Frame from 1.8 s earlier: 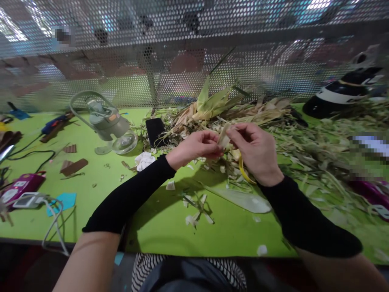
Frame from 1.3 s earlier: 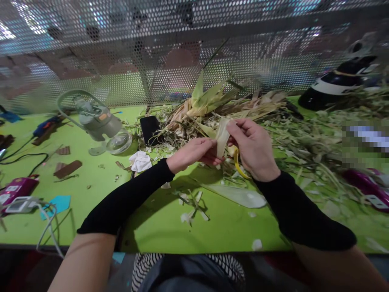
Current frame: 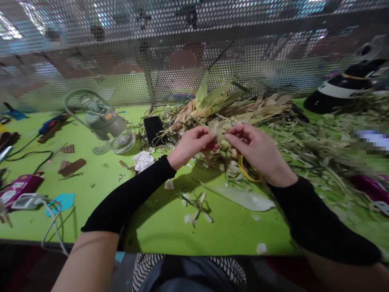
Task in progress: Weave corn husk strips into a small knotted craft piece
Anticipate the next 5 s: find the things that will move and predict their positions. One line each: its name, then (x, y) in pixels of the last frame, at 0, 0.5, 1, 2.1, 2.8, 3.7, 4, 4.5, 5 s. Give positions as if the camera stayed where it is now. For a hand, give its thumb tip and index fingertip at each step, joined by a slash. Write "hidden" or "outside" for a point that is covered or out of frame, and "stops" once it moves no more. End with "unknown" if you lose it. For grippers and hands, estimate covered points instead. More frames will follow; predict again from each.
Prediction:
pale corn husk strip: (217, 131) (213, 130) (212, 128) (221, 139) (218, 138) (213, 146) (217, 158) (212, 159) (225, 142)
scissors with red and yellow handles: (244, 166) (252, 154) (284, 146) (259, 154) (267, 154) stops
left hand: (215, 134)/(212, 136) (212, 131)/(210, 136) (210, 128)/(208, 134) (220, 137)/(216, 143) (216, 133)/(211, 139) (213, 137)/(210, 140) (218, 146)/(215, 146) (213, 146)/(213, 148) (204, 140)/(203, 143)
right hand: (224, 136)/(229, 138) (252, 162)/(260, 155) (263, 157)/(279, 147) (250, 157)/(266, 158) (208, 146)/(213, 153) (210, 147)/(216, 145) (213, 144)/(219, 143) (214, 146)/(215, 147) (239, 131)/(244, 133)

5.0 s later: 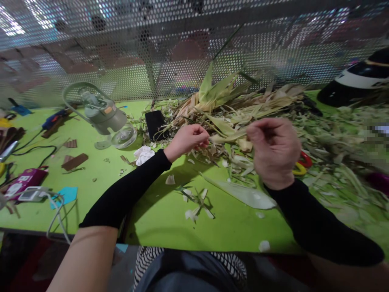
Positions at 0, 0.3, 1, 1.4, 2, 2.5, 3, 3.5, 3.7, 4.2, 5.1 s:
pale corn husk strip: (230, 137) (276, 119) (236, 143) (237, 149) (228, 141) (225, 137) (228, 147) (224, 156) (224, 158) (230, 150) (238, 152)
left hand: (207, 135)/(206, 138) (186, 140)/(186, 142) (228, 159)/(227, 154) (236, 170)/(231, 165) (229, 141)/(225, 143) (221, 131)/(219, 136) (221, 134)/(219, 140) (219, 140)/(218, 143) (220, 138)/(218, 143) (217, 135)/(214, 140) (232, 146)/(229, 152)
right hand: (246, 125)/(251, 127) (297, 100)/(296, 111) (230, 131)/(238, 126) (236, 127)/(240, 128) (223, 137)/(232, 130) (218, 147)/(219, 132) (219, 139)/(222, 137) (217, 141)/(221, 141) (218, 141)/(222, 141) (231, 131)/(236, 133) (240, 131)/(248, 131)

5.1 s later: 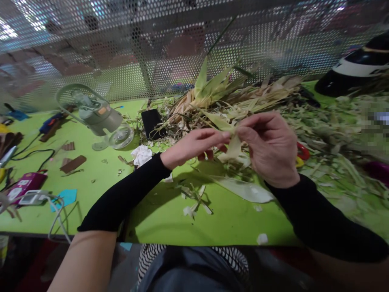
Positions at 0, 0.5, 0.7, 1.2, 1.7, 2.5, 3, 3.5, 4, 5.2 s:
pale corn husk strip: (233, 147) (234, 147) (233, 137) (216, 125) (206, 122) (208, 123) (209, 128) (221, 129) (233, 135) (228, 138)
left hand: (227, 141)/(225, 148) (247, 167)/(254, 166) (235, 152)/(242, 154) (218, 133)/(212, 136) (210, 125)/(205, 126) (212, 129)/(206, 131) (212, 132)/(206, 134) (216, 139)/(212, 135) (218, 139)/(216, 134) (217, 140)/(216, 134)
right hand: (234, 125)/(242, 125) (226, 126)/(231, 128) (236, 118)/(242, 121) (225, 137)/(219, 131) (214, 142)/(211, 142) (215, 140)/(215, 140) (213, 144)/(212, 147) (215, 143)/(218, 144) (219, 143)/(218, 142) (218, 141)/(218, 139)

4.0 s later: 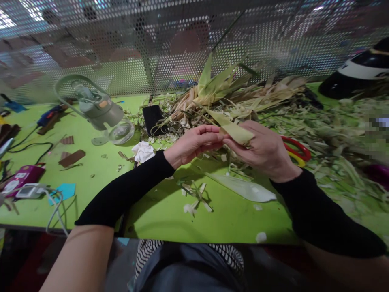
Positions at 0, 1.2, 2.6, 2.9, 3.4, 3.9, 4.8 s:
pale corn husk strip: (237, 133) (232, 135) (237, 132) (232, 135) (229, 138) (233, 143) (240, 136)
left hand: (222, 136)/(219, 132) (220, 138)/(219, 132) (223, 139)/(220, 135) (218, 136)/(215, 135) (217, 138)/(215, 136) (219, 142)/(221, 140) (224, 135)/(217, 136)

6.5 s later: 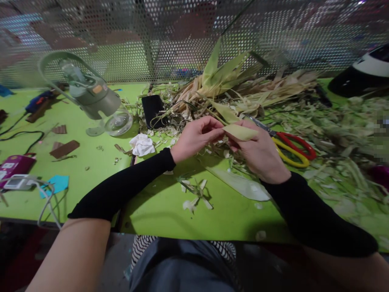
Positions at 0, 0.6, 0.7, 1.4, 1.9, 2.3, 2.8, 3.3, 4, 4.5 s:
pale corn husk strip: (239, 132) (240, 123) (241, 123) (218, 129) (245, 137) (245, 131) (247, 122) (245, 124) (221, 123) (235, 129)
right hand: (219, 132)/(225, 134) (220, 128)/(228, 134) (220, 127)/(226, 136) (223, 129)/(225, 131) (225, 131)/(231, 132) (225, 129)/(228, 129) (222, 129)/(230, 133) (223, 132)/(229, 133) (227, 130)/(230, 127) (225, 126)/(228, 131)

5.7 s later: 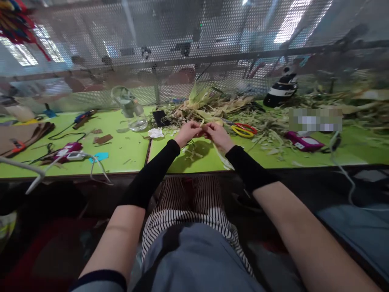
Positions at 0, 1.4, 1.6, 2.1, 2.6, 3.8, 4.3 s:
right hand: (198, 122)/(203, 128) (200, 131)/(203, 129) (202, 131)/(203, 131) (201, 134)/(202, 136) (201, 134)/(202, 136) (202, 133)/(203, 134) (200, 131)/(205, 133)

